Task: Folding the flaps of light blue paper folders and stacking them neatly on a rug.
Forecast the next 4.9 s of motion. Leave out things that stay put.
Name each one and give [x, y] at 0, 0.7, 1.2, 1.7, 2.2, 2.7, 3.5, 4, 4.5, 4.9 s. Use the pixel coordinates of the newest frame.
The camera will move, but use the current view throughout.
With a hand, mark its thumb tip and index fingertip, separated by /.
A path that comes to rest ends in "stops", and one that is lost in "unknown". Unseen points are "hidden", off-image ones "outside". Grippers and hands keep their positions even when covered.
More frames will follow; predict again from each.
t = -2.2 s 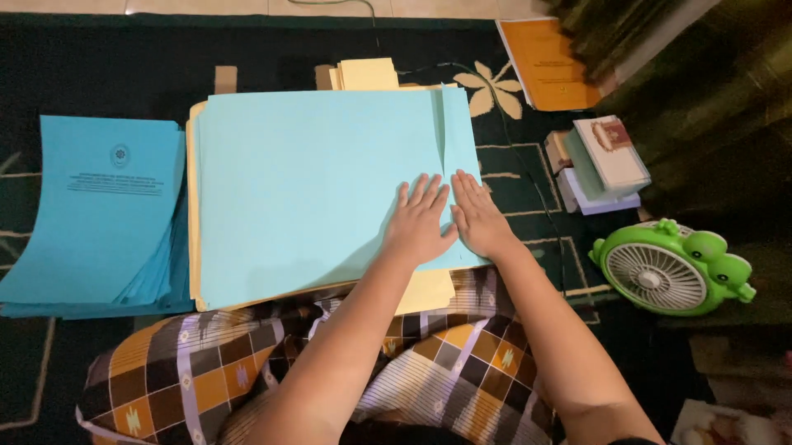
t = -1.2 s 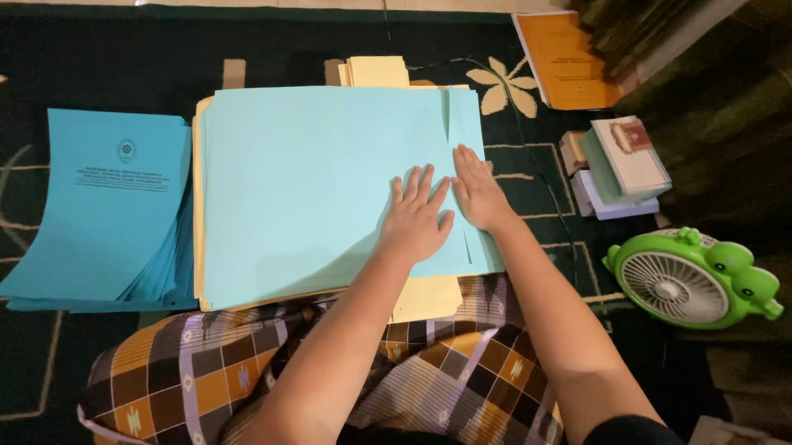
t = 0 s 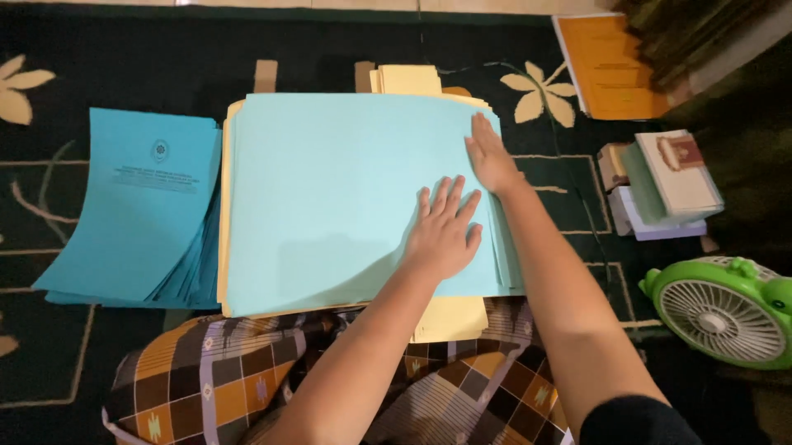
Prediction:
light blue paper folder: [369, 200] [377, 207] [373, 203] [407, 216] [399, 209] [388, 212] [379, 206] [376, 210] stops
left hand: [479, 226]/[478, 194] [455, 297]/[454, 258] unknown
right hand: [470, 136]/[474, 118] [516, 276]/[512, 264] [504, 264]/[513, 251] [492, 278]/[491, 268] [401, 305]/[383, 278] [408, 277]/[408, 247] [366, 144]/[383, 114] [354, 184]/[371, 150] [266, 171]/[262, 139] [340, 141]/[353, 108]

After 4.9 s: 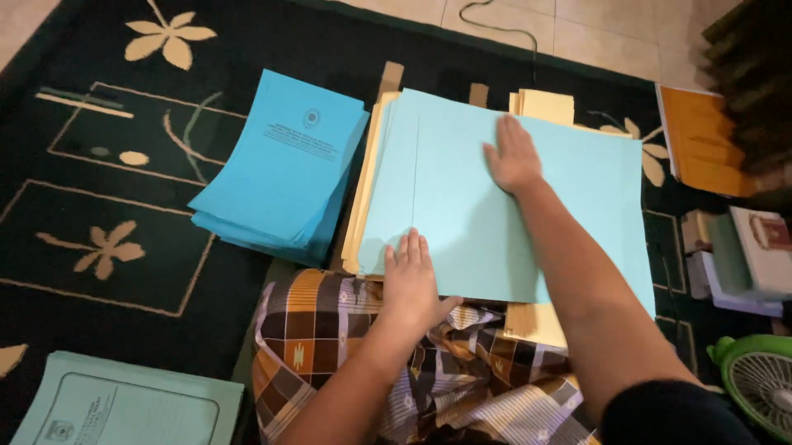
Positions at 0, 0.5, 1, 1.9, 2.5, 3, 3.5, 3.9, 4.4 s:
light blue paper folder: [507, 213] [513, 210] [510, 208] [528, 214] [527, 209] [522, 207] [540, 220] [527, 265] [373, 294]
left hand: [460, 301]/[421, 238] [477, 204]/[446, 168] [457, 145]/[440, 121] [470, 244]/[464, 213] [426, 287]/[431, 249] [429, 288]/[432, 247] [474, 284]/[473, 273] [467, 312]/[467, 321] [301, 384]/[294, 349]
right hand: [480, 145]/[495, 119] [510, 221]/[524, 196] [511, 184]/[528, 161] [516, 224]/[527, 197] [426, 184]/[429, 156] [504, 168]/[519, 143] [593, 274]/[578, 257] [534, 310]/[560, 283] [442, 330]/[467, 322]

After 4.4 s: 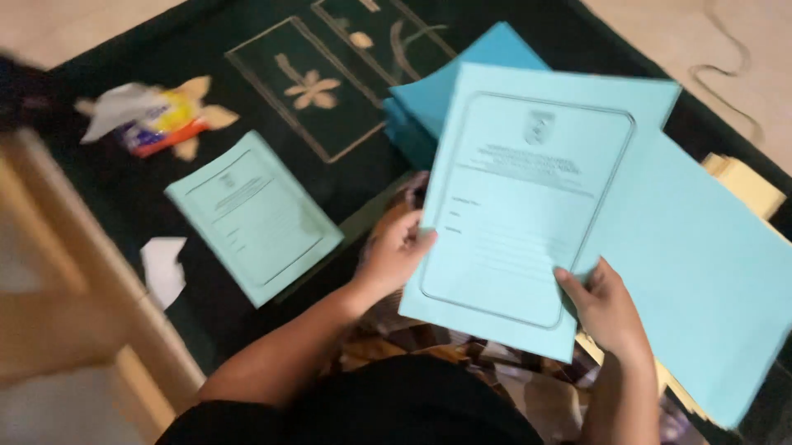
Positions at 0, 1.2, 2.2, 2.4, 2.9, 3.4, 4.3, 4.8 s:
light blue paper folder: [526, 208] [256, 213] [266, 210] [271, 203] [264, 196] [271, 208] [263, 218] [255, 209]
stack of folded light blue folders: [252, 216] [252, 216] [271, 202] [275, 197] [268, 190] [273, 201] [265, 219] [256, 210]
left hand: [433, 234]/[437, 213] [243, 245]/[214, 251] [207, 215]/[163, 196] [224, 231]/[183, 209] [222, 221]/[189, 203] [232, 230]/[208, 221] [241, 246]/[230, 246] [250, 252]/[242, 254]
right hand: [558, 268]/[582, 276] [298, 207]/[321, 200] [326, 203]/[325, 178] [322, 203]/[322, 172] [295, 191]/[319, 161] [295, 200]/[302, 176] [324, 227]/[327, 217] [320, 195]/[312, 177]

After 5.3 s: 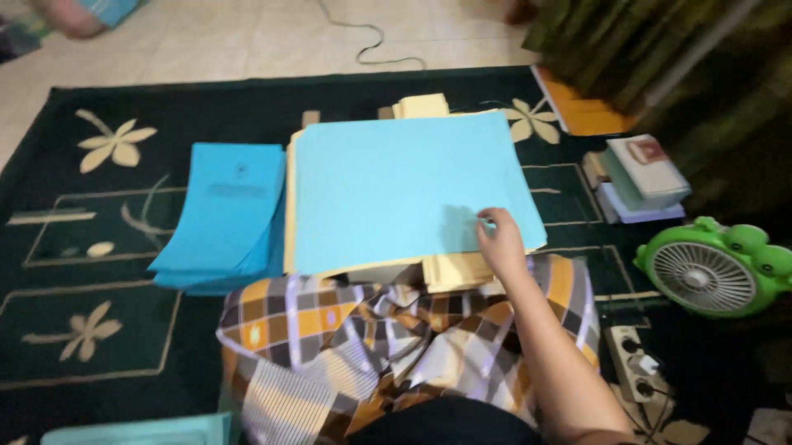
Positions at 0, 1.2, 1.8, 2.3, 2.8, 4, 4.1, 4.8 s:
left hand: [117, 407]/[94, 400] [447, 217]/[448, 213] [346, 215]/[313, 207] [329, 224]/[297, 222] [312, 221]/[299, 226] [451, 218]/[449, 194] [453, 221]/[448, 195] [439, 204]/[435, 184]
right hand: [481, 225]/[479, 216] [501, 229]/[535, 215] [520, 233]/[533, 213] [519, 231]/[523, 208] [520, 222]/[523, 213] [467, 238]/[458, 213] [462, 231]/[459, 208] [451, 202]/[454, 183]

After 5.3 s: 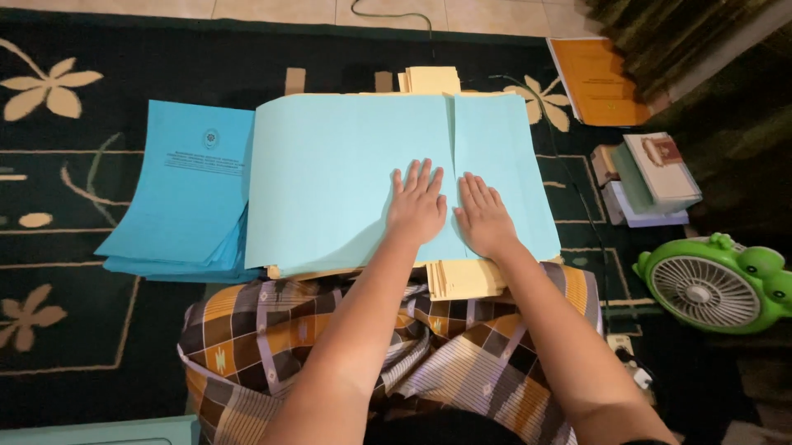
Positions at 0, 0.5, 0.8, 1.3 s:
right hand: [456, 206]/[461, 183] [449, 171]/[455, 151] [450, 178]/[458, 156] [439, 131]/[451, 110]

